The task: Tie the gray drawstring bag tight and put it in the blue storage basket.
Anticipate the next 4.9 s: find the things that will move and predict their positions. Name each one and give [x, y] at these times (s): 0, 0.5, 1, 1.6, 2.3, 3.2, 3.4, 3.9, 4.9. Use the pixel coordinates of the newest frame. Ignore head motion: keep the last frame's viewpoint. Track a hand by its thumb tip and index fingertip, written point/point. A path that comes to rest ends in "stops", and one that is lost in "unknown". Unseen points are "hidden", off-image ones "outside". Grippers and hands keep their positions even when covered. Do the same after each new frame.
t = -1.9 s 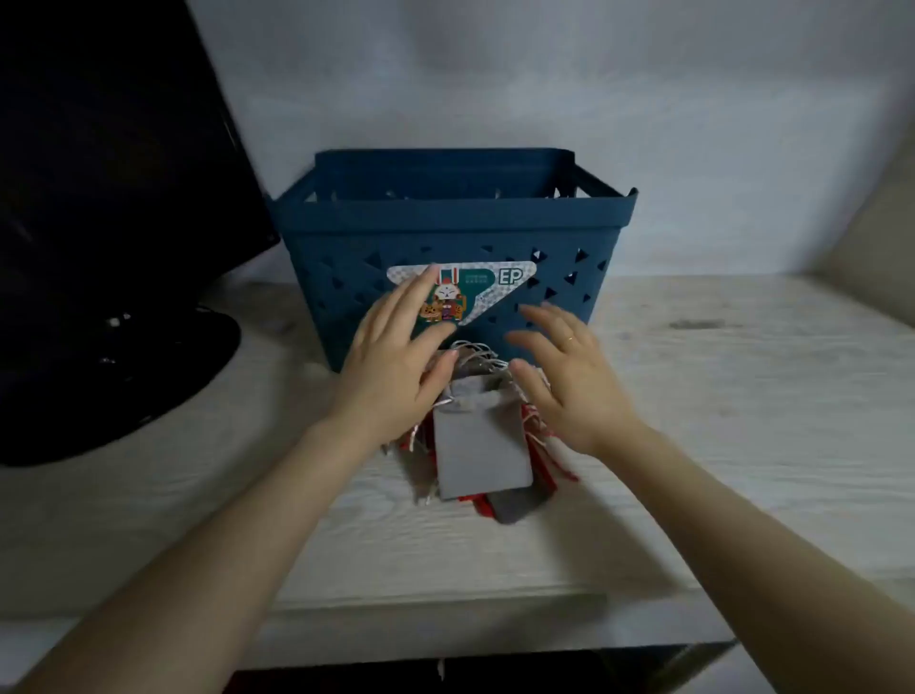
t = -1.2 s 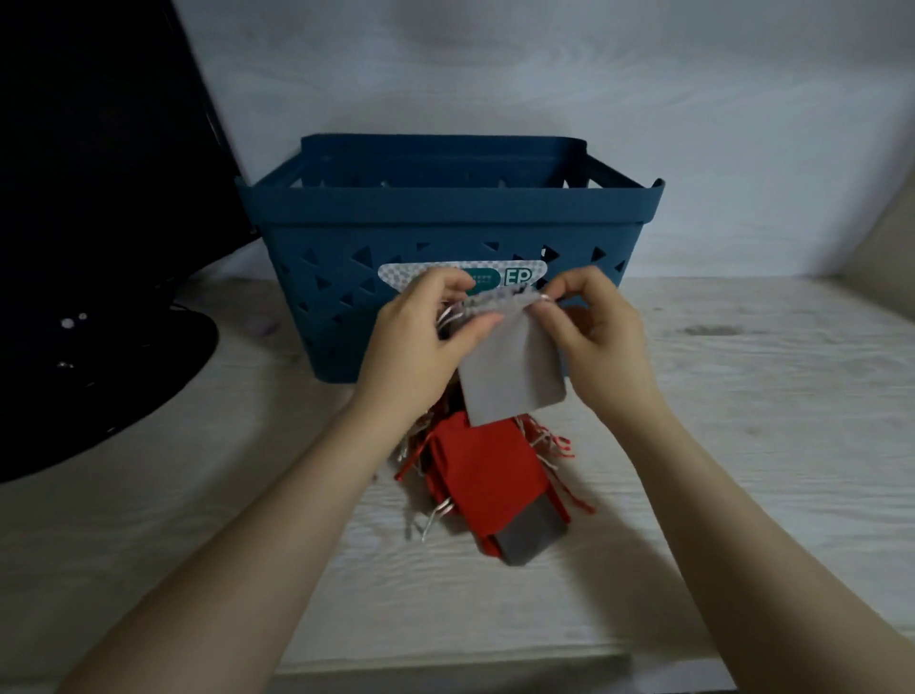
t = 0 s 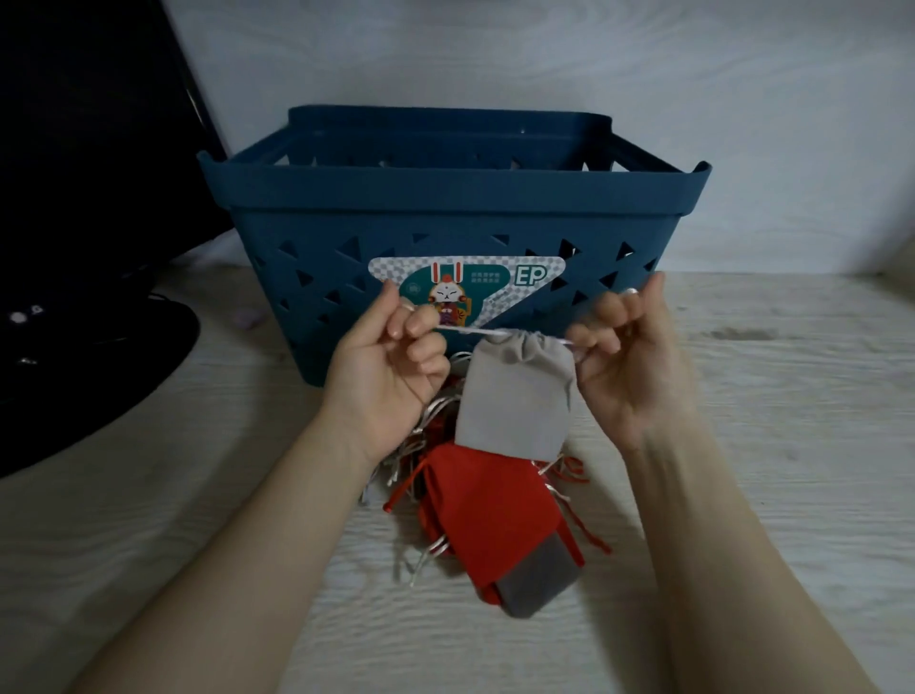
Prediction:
light gray drawstring bag: [516, 396] [500, 401] [498, 384] [522, 415] [505, 402] [523, 368] [515, 373] [513, 386] [529, 389]
left hand: [401, 282]/[397, 331] [471, 304]/[483, 321] [471, 329]/[499, 310] [471, 328]/[476, 357] [484, 328]/[479, 384] [497, 349]/[506, 335] [479, 343]/[490, 335] [484, 352]/[488, 347] [451, 307]/[459, 341]
right hand: [647, 271]/[631, 317] [479, 328]/[465, 341] [518, 305]/[493, 307] [551, 323]/[524, 298] [507, 332]/[484, 318] [505, 340]/[488, 336] [510, 345]/[496, 347] [484, 359]/[471, 356] [583, 279]/[581, 342]

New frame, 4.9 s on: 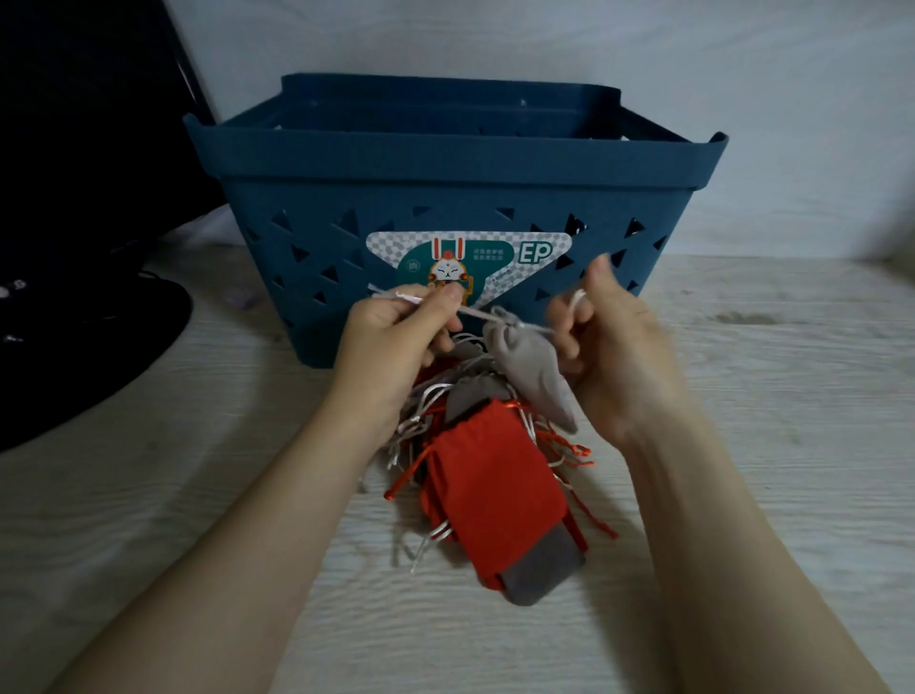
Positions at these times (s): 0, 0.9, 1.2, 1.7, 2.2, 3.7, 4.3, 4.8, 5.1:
light gray drawstring bag: [533, 369] [509, 373] [506, 372] [510, 389] [490, 374] [495, 359] [508, 368] [518, 358] [526, 343]
left hand: [452, 284]/[460, 320] [502, 317]/[505, 306] [481, 307]/[493, 318] [491, 335]/[484, 365] [473, 308]/[476, 354] [461, 325]/[468, 321] [479, 305]/[457, 319] [470, 302]/[465, 339] [483, 297]/[498, 331]
right hand: [592, 254]/[589, 320] [505, 303]/[489, 313] [509, 299]/[490, 304] [531, 283]/[525, 311] [482, 323]/[466, 320] [487, 334]/[475, 341] [482, 327]/[477, 330] [519, 307]/[515, 318] [532, 297]/[522, 303]

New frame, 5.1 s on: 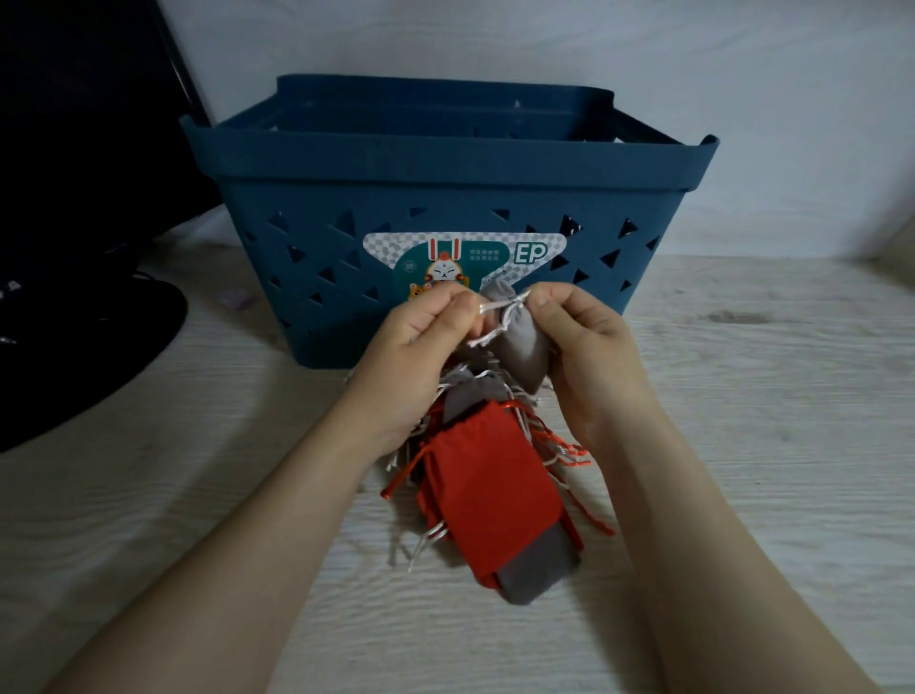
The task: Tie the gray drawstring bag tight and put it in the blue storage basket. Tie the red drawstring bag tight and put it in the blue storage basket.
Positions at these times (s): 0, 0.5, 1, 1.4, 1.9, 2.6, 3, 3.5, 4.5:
light gray drawstring bag: [522, 342] [519, 180] [481, 67] hidden hidden hidden hidden hidden hidden
red drawstring bag: [495, 485] [495, 485] [495, 485] [495, 485] [495, 485] [506, 490] [510, 494] [513, 402] [520, 375]
left hand: [480, 296]/[495, 330] [383, 232]/[442, 256] [380, 242]/[423, 264] [397, 252]/[436, 273] [452, 284]/[476, 310] [518, 392]/[500, 385] [481, 401]/[506, 394] [491, 316]/[494, 351] [428, 277]/[405, 335]
right hand: [527, 296]/[518, 302] [527, 176]/[527, 132] [539, 4]/outside [486, 89]/[469, 74] [491, 390]/[489, 376] [498, 353]/[492, 351] [489, 445]/[473, 410] [527, 350]/[524, 333] [629, 292]/[637, 357]

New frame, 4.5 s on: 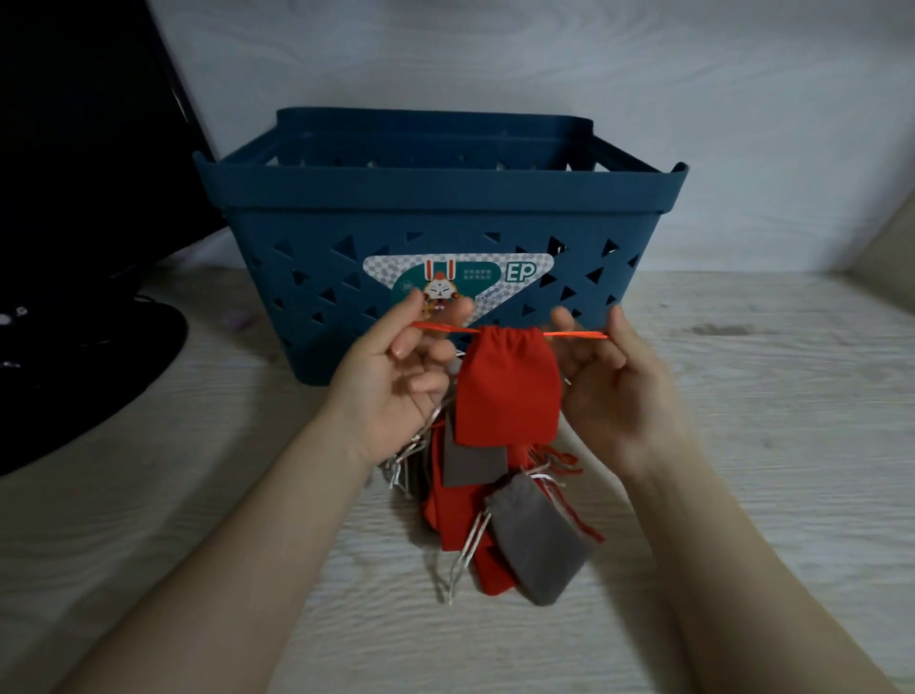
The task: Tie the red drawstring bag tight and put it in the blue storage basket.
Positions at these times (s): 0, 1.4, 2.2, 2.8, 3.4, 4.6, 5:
red drawstring bag: [509, 388] [509, 424] [495, 459] [496, 436] [501, 440] [472, 448] [471, 451]
left hand: [421, 297]/[401, 353] [512, 352]/[525, 361] [543, 362]/[524, 413] [487, 313]/[494, 372] [490, 341]/[517, 367] [490, 341]/[500, 326] [505, 358]/[508, 330]
right hand: [611, 308]/[619, 369] [513, 336]/[498, 339] [520, 325]/[504, 364] [508, 348]/[523, 320] [494, 359]/[483, 359] [493, 358]/[487, 362] [521, 344]/[511, 341]

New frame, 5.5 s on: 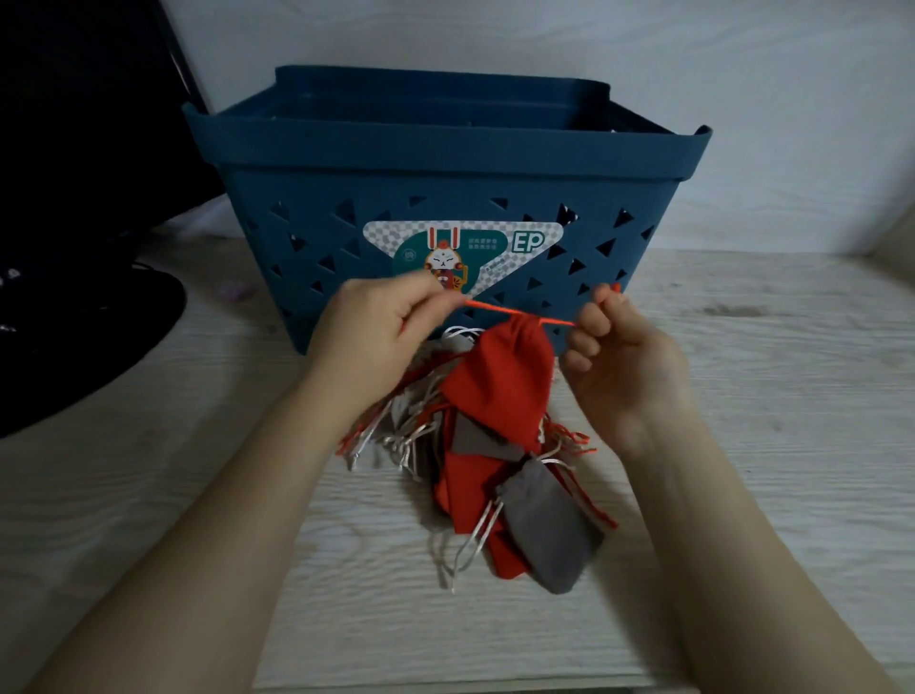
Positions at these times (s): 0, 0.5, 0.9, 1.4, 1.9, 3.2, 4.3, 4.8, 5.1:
red drawstring bag: [503, 382] [498, 392] [496, 399] [448, 386] [495, 440] [455, 404] [478, 395] [469, 389] [468, 388]
left hand: [466, 291]/[440, 320] [522, 290]/[516, 305] [516, 313]/[529, 333] [456, 289]/[449, 323] [517, 360]/[500, 386] [497, 326]/[495, 343] [488, 319]/[493, 323] [486, 317]/[495, 306] [503, 323]/[489, 312]
right hand: [593, 297]/[594, 300] [506, 313]/[501, 321] [563, 286]/[521, 297] [561, 284]/[576, 350] [518, 316]/[505, 357] [480, 355]/[488, 335] [500, 345]/[490, 335] [507, 331]/[506, 329] [505, 337]/[491, 331]

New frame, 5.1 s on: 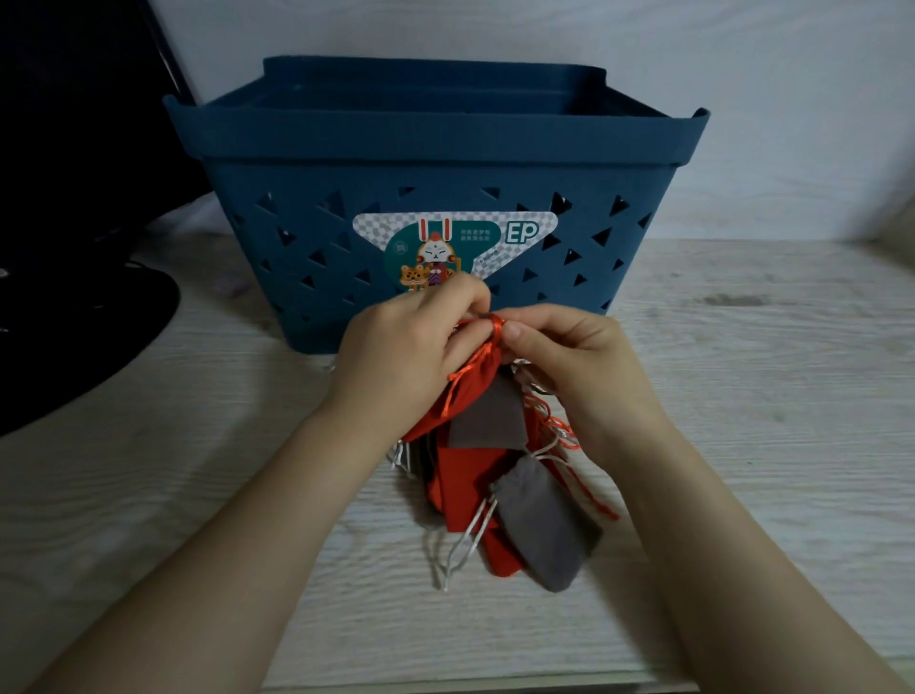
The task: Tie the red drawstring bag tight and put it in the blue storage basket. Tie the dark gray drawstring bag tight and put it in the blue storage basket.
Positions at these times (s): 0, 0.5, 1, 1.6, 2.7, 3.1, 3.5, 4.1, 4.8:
red drawstring bag: [460, 382] [481, 379] [479, 296] outside hidden hidden hidden hidden hidden
dark gray drawstring bag: [490, 415] [490, 415] [490, 415] [490, 415] [519, 319] [537, 223] [516, 274] [541, 264] [510, 311]
left hand: [495, 315]/[481, 305] [487, 303]/[475, 343] [497, 166]/[498, 207] outside [519, 279]/[530, 277] [503, 194]/[498, 199] [486, 259]/[476, 257] [422, 174]/[406, 248] [475, 183]/[500, 221]
right hand: [498, 330]/[483, 324] [515, 318]/[514, 326] [534, 203]/[510, 214] outside [513, 277]/[523, 265] [543, 193]/[536, 137] [586, 182]/[588, 229] [617, 203]/[621, 229] [505, 235]/[501, 279]

